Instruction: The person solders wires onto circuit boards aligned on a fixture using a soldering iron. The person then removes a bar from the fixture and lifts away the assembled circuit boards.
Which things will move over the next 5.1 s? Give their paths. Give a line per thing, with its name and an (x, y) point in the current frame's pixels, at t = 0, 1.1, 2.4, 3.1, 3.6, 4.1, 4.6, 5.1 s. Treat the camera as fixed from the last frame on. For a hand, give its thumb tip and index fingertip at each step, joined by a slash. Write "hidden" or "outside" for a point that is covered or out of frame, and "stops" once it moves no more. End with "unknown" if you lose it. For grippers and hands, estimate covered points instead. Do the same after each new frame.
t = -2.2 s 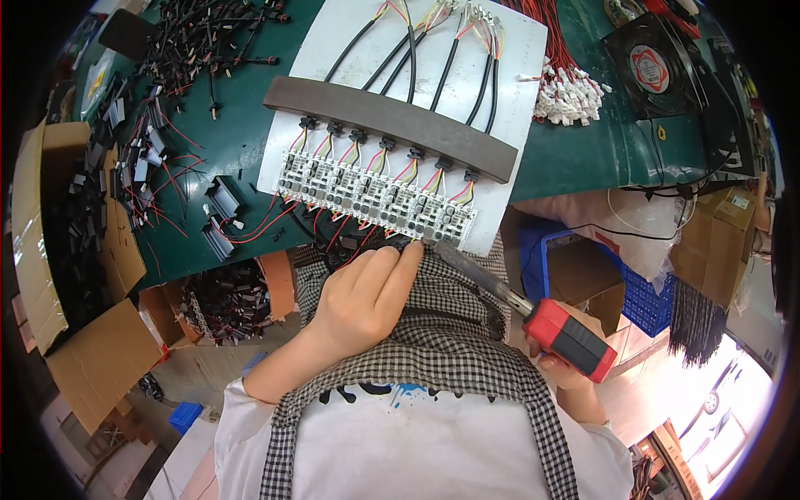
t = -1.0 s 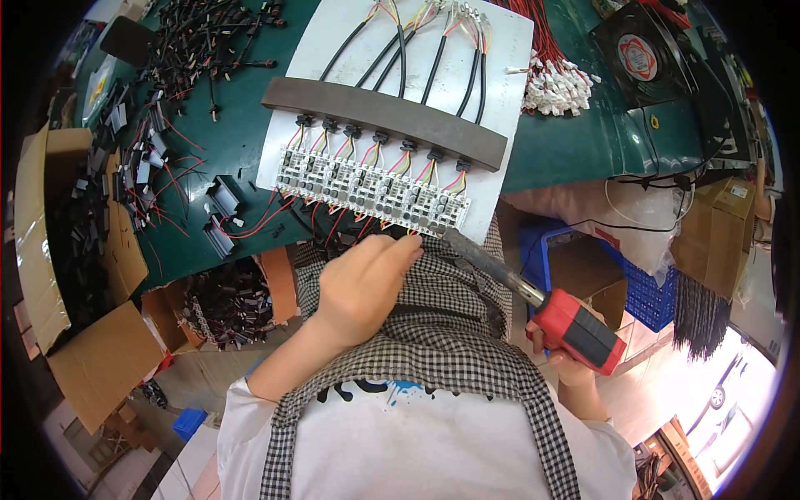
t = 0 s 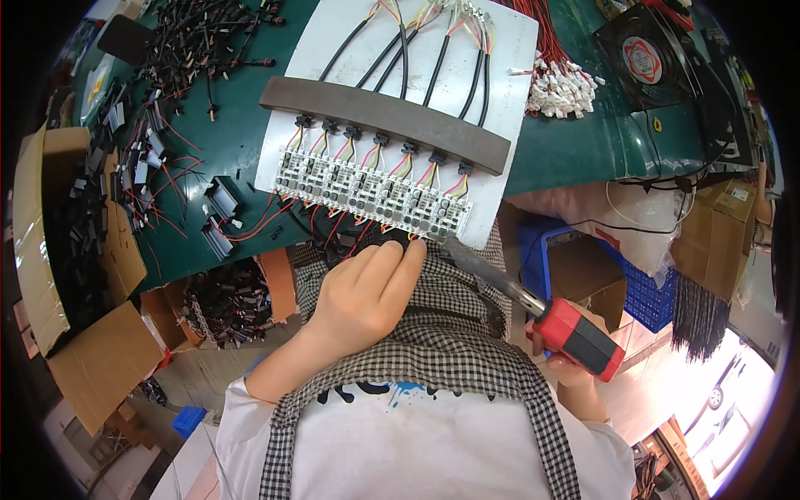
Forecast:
red soldering gun: (550, 317) (572, 306) (591, 283) (559, 287) (565, 283) (592, 270) (602, 269) (605, 265)
short black connector cable: (414, 237) (398, 278) (418, 241) (417, 237) (420, 236) (414, 292) (421, 229) (413, 261)
left hand: (399, 273)/(413, 240) (384, 229)/(377, 228) (411, 257)/(409, 251) (417, 254)/(408, 244) (419, 255)/(408, 243) (418, 254)/(407, 242) (402, 264)/(410, 246) (199, 113)/(210, 92)
right hand: (531, 364)/(541, 306) (555, 364)/(546, 320) (569, 333)/(567, 285) (547, 343)/(553, 273) (555, 338)/(558, 273) (588, 341)/(572, 266) (597, 338)/(589, 260) (600, 333)/(588, 262)

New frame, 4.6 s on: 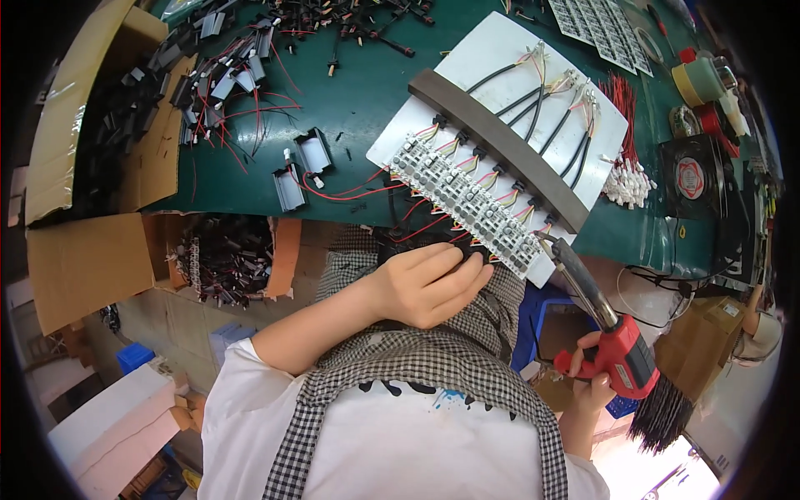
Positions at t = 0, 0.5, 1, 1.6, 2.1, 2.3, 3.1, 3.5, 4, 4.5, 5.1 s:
red soldering gun: (616, 331) (620, 328) (623, 338) (568, 295) (564, 275) (600, 308) (563, 365) (559, 364) (561, 365) (558, 363) (572, 364)
short black connector cable: (481, 255) (462, 281) hidden hidden hidden hidden hidden hidden hidden hidden hidden
short black connector cable: hidden hidden (485, 264) (497, 327) (497, 326) (494, 307) (494, 271) stops
left hand: (463, 278)/(481, 264) (312, 61)/(333, 47) (471, 257)/(483, 241) (495, 327)/(507, 320) (495, 336)/(507, 321) (482, 314)/(502, 297) (461, 291)/(491, 268) (461, 291)/(490, 265) (461, 290)/(491, 267) (467, 282)/(488, 268) (468, 282)/(489, 269)
right hand: (602, 384)/(604, 323) (607, 380)/(604, 324) (609, 390)/(603, 334) (514, 348)/(552, 296) (510, 333)/(538, 289) (548, 354)/(550, 334) (542, 405)/(560, 355) (545, 406)/(559, 365) (537, 408)/(557, 362) (552, 401)/(553, 375) (551, 402)/(567, 355)

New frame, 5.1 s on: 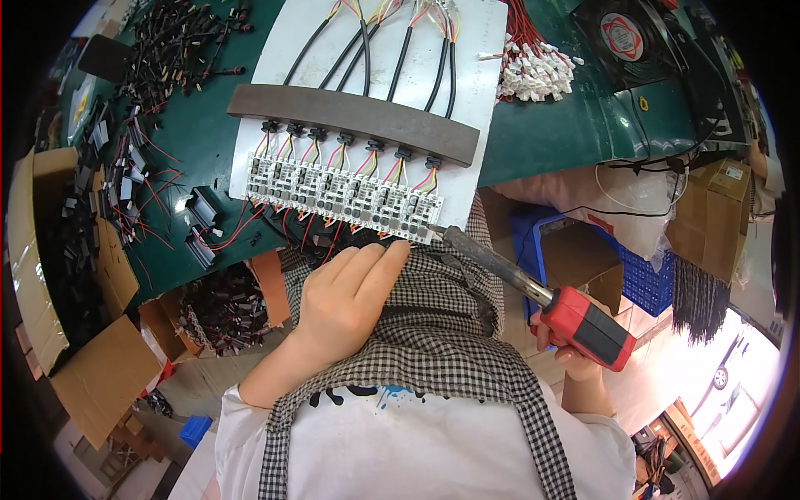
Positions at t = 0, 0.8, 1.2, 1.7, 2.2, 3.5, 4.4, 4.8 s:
red soldering gun: (558, 304) (541, 281) (530, 265) (538, 288) (545, 309) (552, 304) (555, 307) (556, 310)
left hand: (389, 264)/(398, 244) (391, 276)/(413, 244) (383, 266)/(406, 239) (381, 271)/(403, 241) (388, 279)/(404, 249) (400, 266)/(407, 245) (389, 278)/(411, 241) (379, 282)/(410, 250)
right hand: (543, 355)/(549, 294) (537, 336)/(543, 281) (531, 322)/(537, 271) (537, 344)/(540, 290) (535, 361)/(542, 299) (540, 354)/(547, 292) (538, 359)/(549, 296) (547, 369)/(549, 301)

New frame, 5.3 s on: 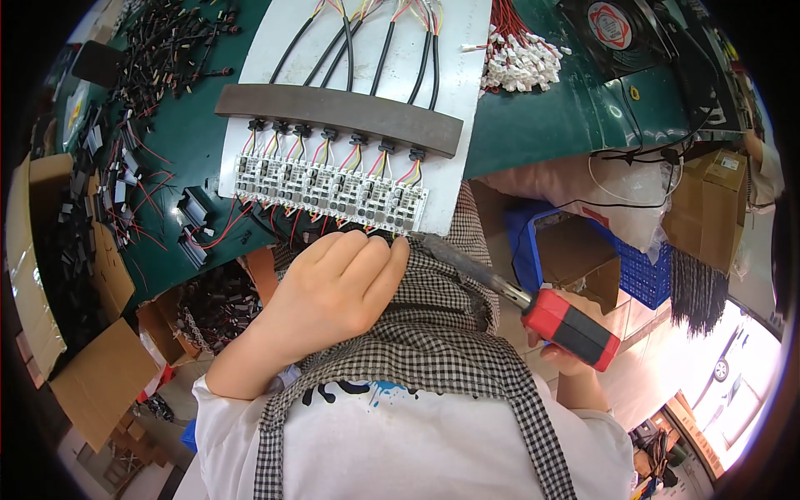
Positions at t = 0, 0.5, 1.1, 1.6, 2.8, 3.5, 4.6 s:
red soldering gun: (536, 307) (539, 306) (554, 297) (527, 267) (538, 259) (597, 279) (602, 274)
short black connector cable: (399, 235) (400, 234) (399, 231) hidden hidden (394, 235) (406, 297)
left hand: (372, 278)/(398, 243) (373, 277)/(401, 241) (376, 271)/(397, 236) (358, 272)/(380, 248) (373, 235)/(361, 237) (372, 256)/(396, 246) (401, 257)/(391, 249)
right hand: (538, 359)/(538, 319) (537, 360)/(537, 315) (540, 350)/(541, 295) (526, 328)/(535, 268) (531, 316)/(539, 281) (589, 343)/(579, 266) (597, 345)/(570, 274)

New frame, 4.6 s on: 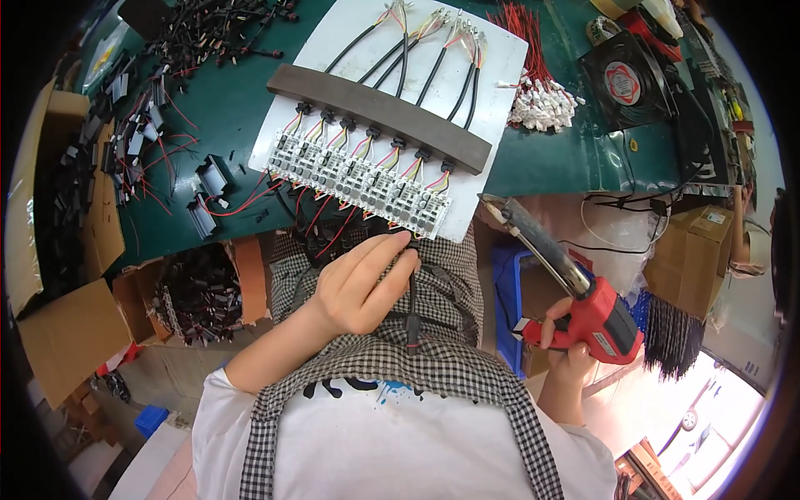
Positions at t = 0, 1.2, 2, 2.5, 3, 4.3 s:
red soldering gun: (590, 296) (550, 293) (555, 291) (540, 289) (551, 288) (587, 286)
left hand: (412, 259)/(406, 249) (407, 269)/(407, 251) (412, 264)/(407, 251) (410, 270)/(408, 253) (414, 269)/(408, 251) (349, 261)/(358, 245)
right hand: (584, 358)/(560, 296) (544, 340)/(544, 281) (544, 339)/(544, 281) (526, 337)/(536, 282) (542, 344)/(542, 284) (576, 349)/(570, 288)

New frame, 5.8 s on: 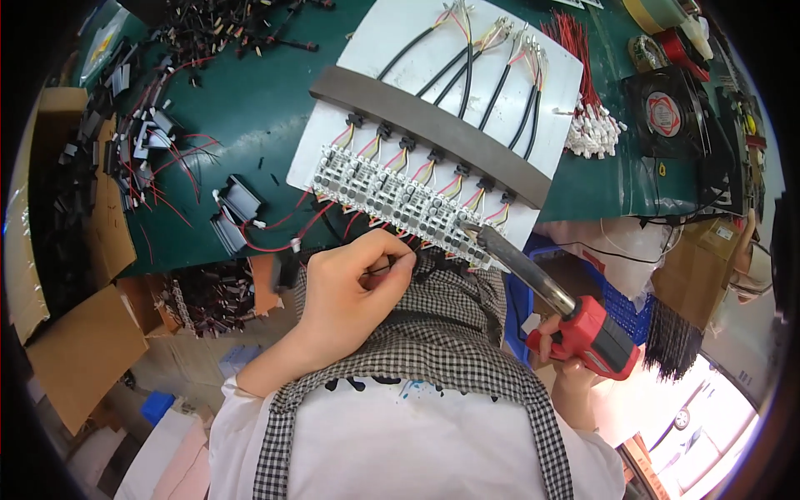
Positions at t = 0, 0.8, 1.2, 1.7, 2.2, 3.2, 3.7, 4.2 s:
red soldering gun: (578, 314) (556, 323) (550, 323) (560, 326) (568, 319) (568, 318) (552, 318) (548, 316)
black holder with red and black wires: (292, 255) (409, 275) (411, 275) hidden hidden hidden (410, 269) (412, 269)
left hand: (404, 264)/(400, 262) (430, 266)/(416, 269) (432, 265)/(418, 271) unknown
right hand: (566, 373)/(546, 324) (541, 361)/(538, 332) (540, 362)/(543, 319) (549, 376)/(549, 316) (558, 372)/(551, 313) (560, 371)/(544, 328) (538, 362)/(538, 317) (540, 360)/(538, 314)

